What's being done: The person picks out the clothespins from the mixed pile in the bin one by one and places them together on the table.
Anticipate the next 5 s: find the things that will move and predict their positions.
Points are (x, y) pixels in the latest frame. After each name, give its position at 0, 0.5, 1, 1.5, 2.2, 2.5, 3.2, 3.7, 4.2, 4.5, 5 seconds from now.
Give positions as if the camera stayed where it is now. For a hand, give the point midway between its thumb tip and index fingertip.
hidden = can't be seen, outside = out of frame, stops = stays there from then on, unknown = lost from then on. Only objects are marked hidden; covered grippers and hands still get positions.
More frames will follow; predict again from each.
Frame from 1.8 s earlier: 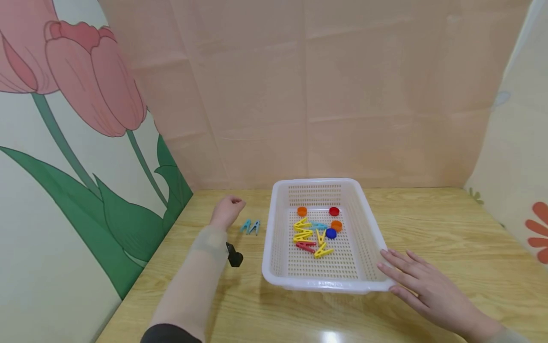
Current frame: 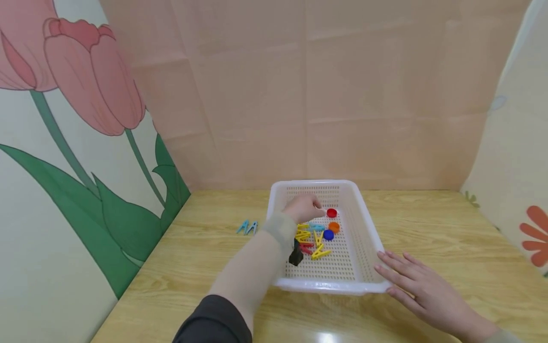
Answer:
yellow clothespin: (319, 253) (319, 253) (319, 253) (328, 252) (328, 252) (329, 249) (330, 231) (327, 220) (322, 210) (317, 203) (302, 201)
left hand: (334, 214) (335, 244) (331, 248) (331, 251) (332, 253) (333, 250) (335, 233) (335, 222) (330, 212) (326, 207) (311, 204)

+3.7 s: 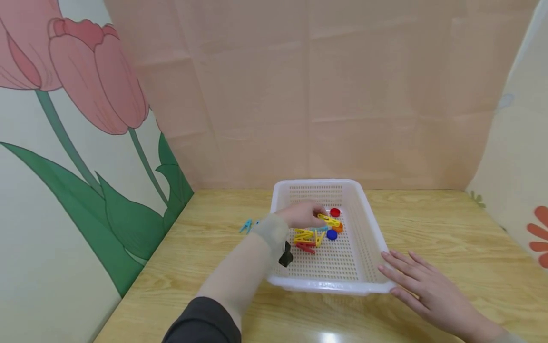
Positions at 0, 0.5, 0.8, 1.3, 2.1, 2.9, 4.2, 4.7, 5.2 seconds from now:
yellow clothespin: (329, 220) (324, 210) (319, 204) (303, 201) (279, 198) (262, 201) (241, 212) (237, 217) (233, 219)
left hand: (338, 223) (332, 213) (327, 207) (312, 204) (287, 202) (270, 205) (251, 215) (246, 220) (244, 221)

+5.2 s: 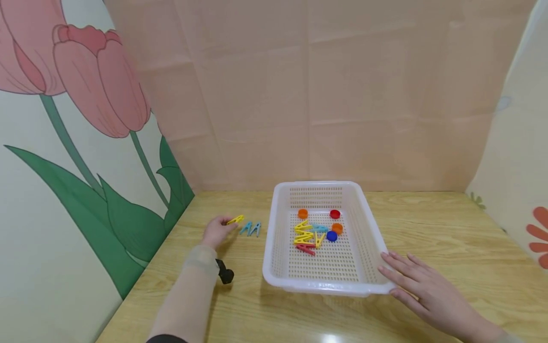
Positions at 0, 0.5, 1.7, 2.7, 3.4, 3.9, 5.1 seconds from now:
left hand: (245, 223) (245, 223) (248, 226) (245, 223) (252, 200) (271, 185) (320, 184)

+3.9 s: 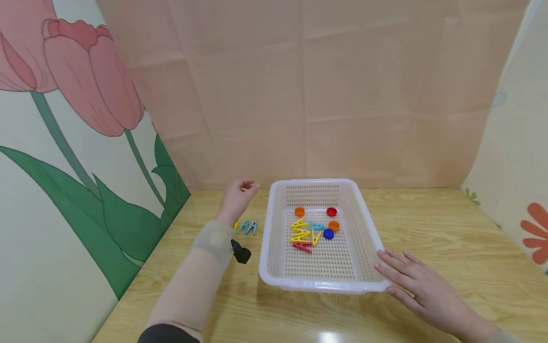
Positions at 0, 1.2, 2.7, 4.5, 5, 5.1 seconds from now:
left hand: (267, 183) (317, 182) (330, 225) (326, 237) (322, 241) (323, 240)

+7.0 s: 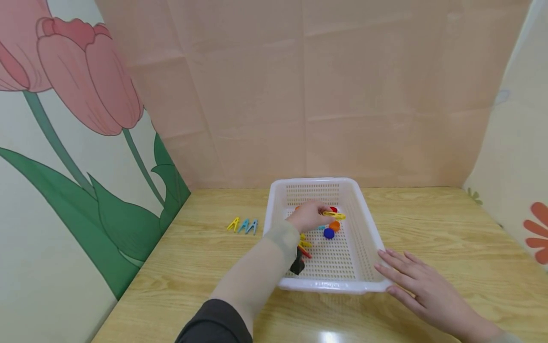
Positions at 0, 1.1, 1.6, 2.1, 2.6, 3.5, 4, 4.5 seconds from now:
yellow clothespin: (334, 215) (313, 203) (295, 198) (271, 193) (247, 195) (224, 205) (219, 211) (217, 215)
left hand: (345, 220) (324, 207) (306, 202) (281, 196) (259, 198) (236, 207) (230, 214) (228, 218)
right hand: (394, 279) (386, 299) (386, 299) unknown

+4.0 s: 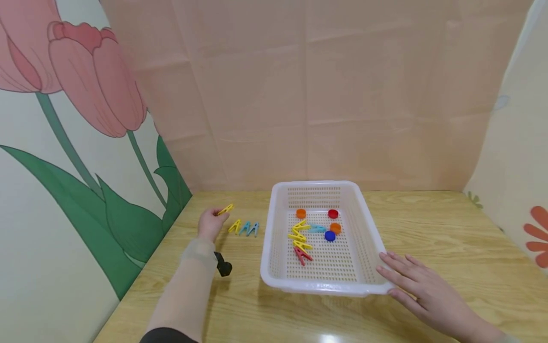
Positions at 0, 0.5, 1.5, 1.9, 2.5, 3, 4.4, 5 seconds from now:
yellow clothespin: (225, 210) (223, 214) (224, 222) (225, 223) (225, 223) (227, 225) hidden hidden
left hand: (236, 212) (233, 217) (234, 223) (235, 226) (235, 226) (231, 221) (270, 176) (295, 168)

